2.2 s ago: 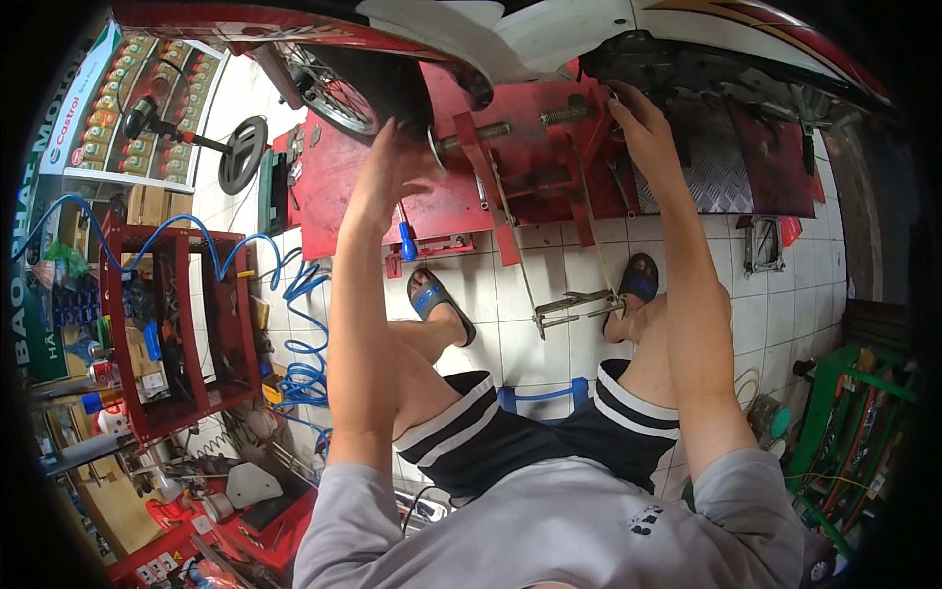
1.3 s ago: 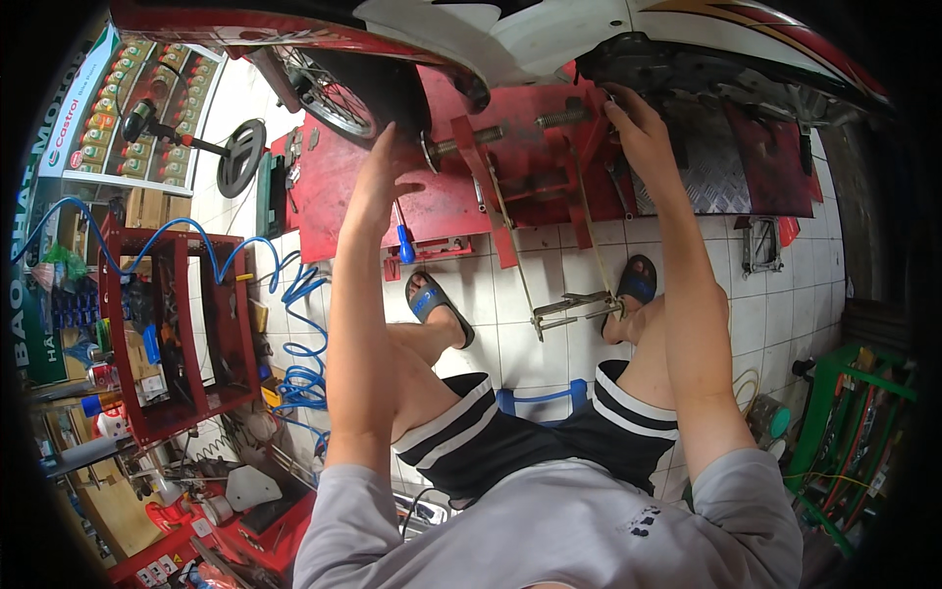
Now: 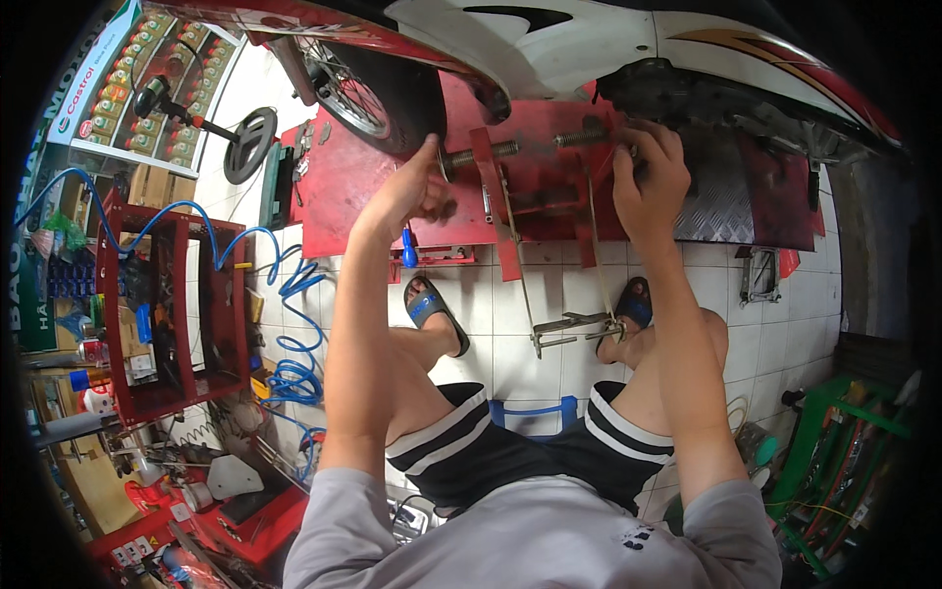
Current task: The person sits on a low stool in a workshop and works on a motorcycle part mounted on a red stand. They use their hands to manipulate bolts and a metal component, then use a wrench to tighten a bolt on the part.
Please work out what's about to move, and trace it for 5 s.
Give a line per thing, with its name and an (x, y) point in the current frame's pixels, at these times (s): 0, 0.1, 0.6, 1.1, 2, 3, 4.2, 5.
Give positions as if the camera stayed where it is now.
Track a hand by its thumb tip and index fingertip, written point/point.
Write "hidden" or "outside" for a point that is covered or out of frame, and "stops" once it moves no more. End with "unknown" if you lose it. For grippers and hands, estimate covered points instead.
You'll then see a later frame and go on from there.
left hand: (435, 140)/(456, 183) (418, 138)/(445, 192) (433, 149)/(454, 187) (443, 152)/(445, 132) (441, 154)/(436, 140) (458, 173)/(438, 137) (451, 178)/(435, 126) (403, 128)/(425, 145)
right hand: (628, 144)/(625, 131) (599, 157)/(594, 149) (532, 158)/(514, 146) (514, 150)/(511, 150) (509, 149)/(509, 148) (509, 144)/(507, 147) (515, 147)/(514, 140) (517, 153)/(511, 139)

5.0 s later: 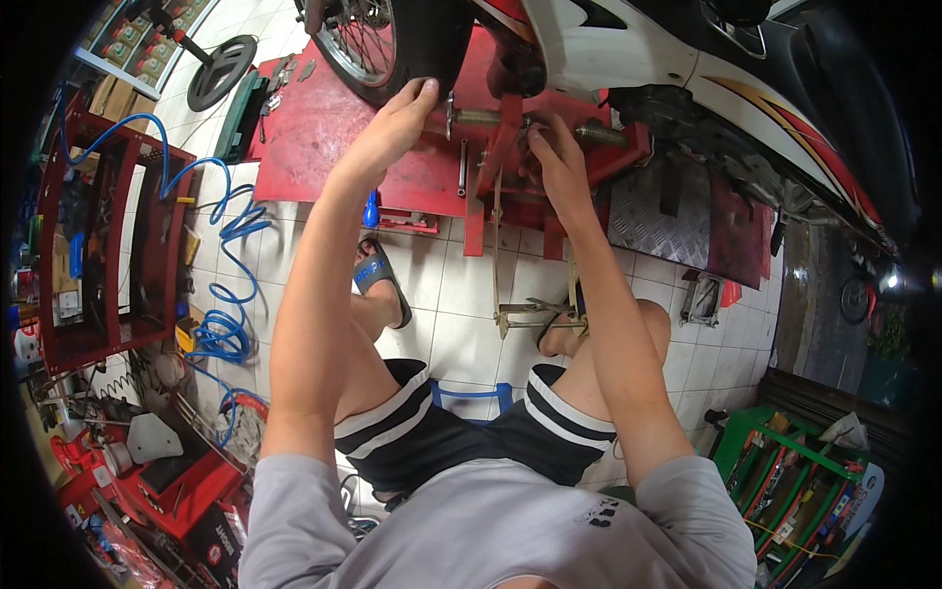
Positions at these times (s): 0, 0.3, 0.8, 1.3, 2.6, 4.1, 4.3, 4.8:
threaded steel bolt with round disc head: (480, 119) (481, 118) (481, 111) (485, 111) (471, 108) (462, 105) (460, 107) (454, 105)
left hand: (429, 75)/(437, 100) (429, 86)/(437, 124) (413, 78)/(433, 103) (426, 90)/(430, 74) (414, 75)/(434, 97) (398, 71)/(425, 97) (398, 70)/(424, 96) (417, 86)/(434, 100)
right hand: (531, 133)/(526, 119) (543, 144)/(535, 129) (537, 150)/(531, 135) (539, 160)/(543, 117) (517, 155)/(525, 112) (512, 166)/(519, 113) (506, 167)/(516, 115) (499, 174)/(516, 113)

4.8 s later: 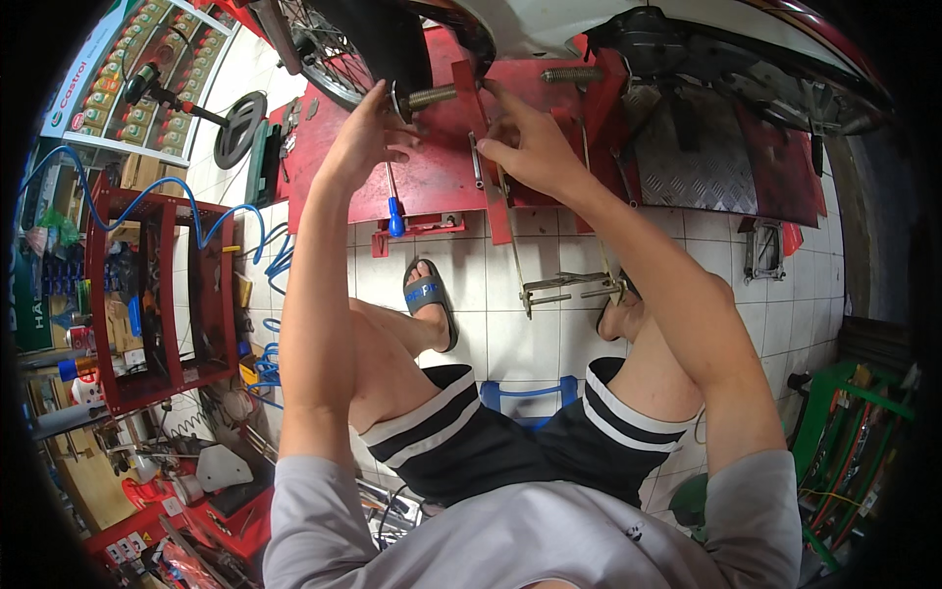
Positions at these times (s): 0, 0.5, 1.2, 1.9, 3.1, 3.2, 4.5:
left hand: (386, 88)/(411, 98) (378, 112)/(404, 104) (389, 93)/(410, 96) (381, 90)/(404, 88) (388, 81)/(406, 86) (391, 85)/(408, 90) (419, 90)/(411, 84)

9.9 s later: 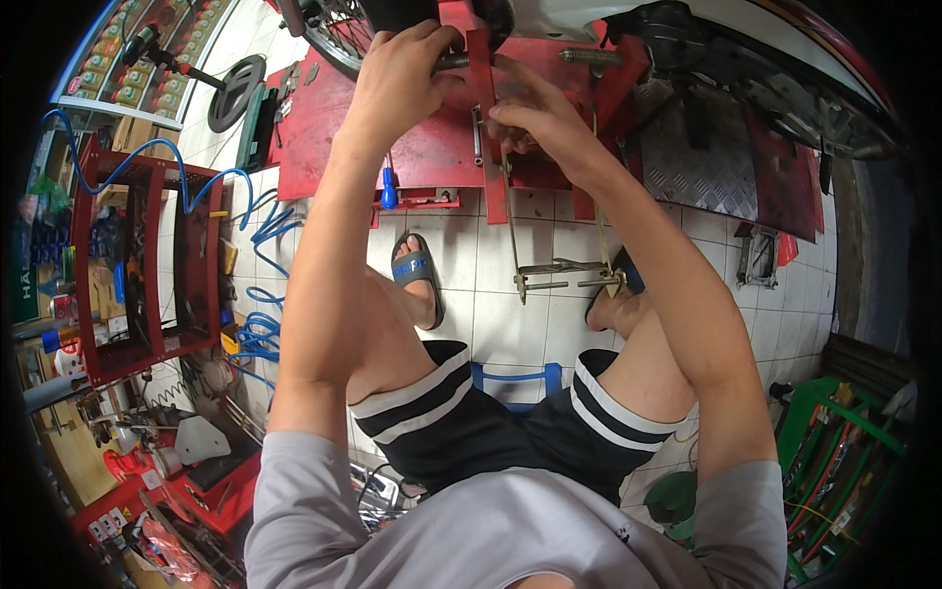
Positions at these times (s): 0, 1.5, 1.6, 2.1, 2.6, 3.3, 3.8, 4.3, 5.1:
threaded steel bolt with round disc head: (446, 60) (420, 167) (426, 162) (444, 147) (444, 147) (444, 147) (444, 147) hidden hidden
left hand: (451, 62)/(455, 46) (422, 169)/(410, 177) (429, 163)/(417, 168) (386, 84)/(379, 81) (563, 38)/(552, 21) (568, 46)/(566, 41) (569, 48)/(568, 44) (572, 55)/(569, 41) (580, 31)/(572, 46)
right hand: (490, 115)/(495, 64) (532, 130)/(522, 111) (545, 128)/(536, 116) (655, 60)/(651, 44) (635, 49)/(620, 56) (640, 54)/(620, 54) (642, 53)/(622, 55) (650, 76)/(639, 34) (666, 48)/(638, 41)

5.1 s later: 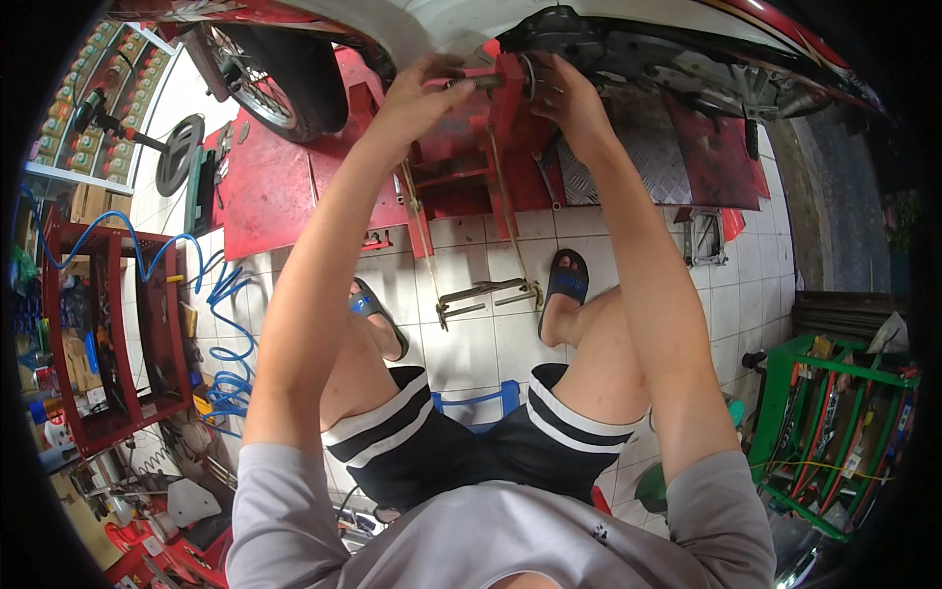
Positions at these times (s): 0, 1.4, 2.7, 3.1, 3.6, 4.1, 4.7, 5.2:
threaded steel bolt with round disc head: (489, 82) (509, 81) (520, 80) (527, 81) (517, 77) (525, 79) stops
left hand: (464, 62)/(464, 76) (470, 62)/(469, 70) (486, 67)/(482, 63) (487, 62)/(485, 63) (475, 87)/(473, 85) (490, 80)/(481, 83) (487, 81)/(479, 76) (493, 73)/(482, 71)
right hand: (555, 58)/(530, 57) (567, 66)/(542, 71) stops

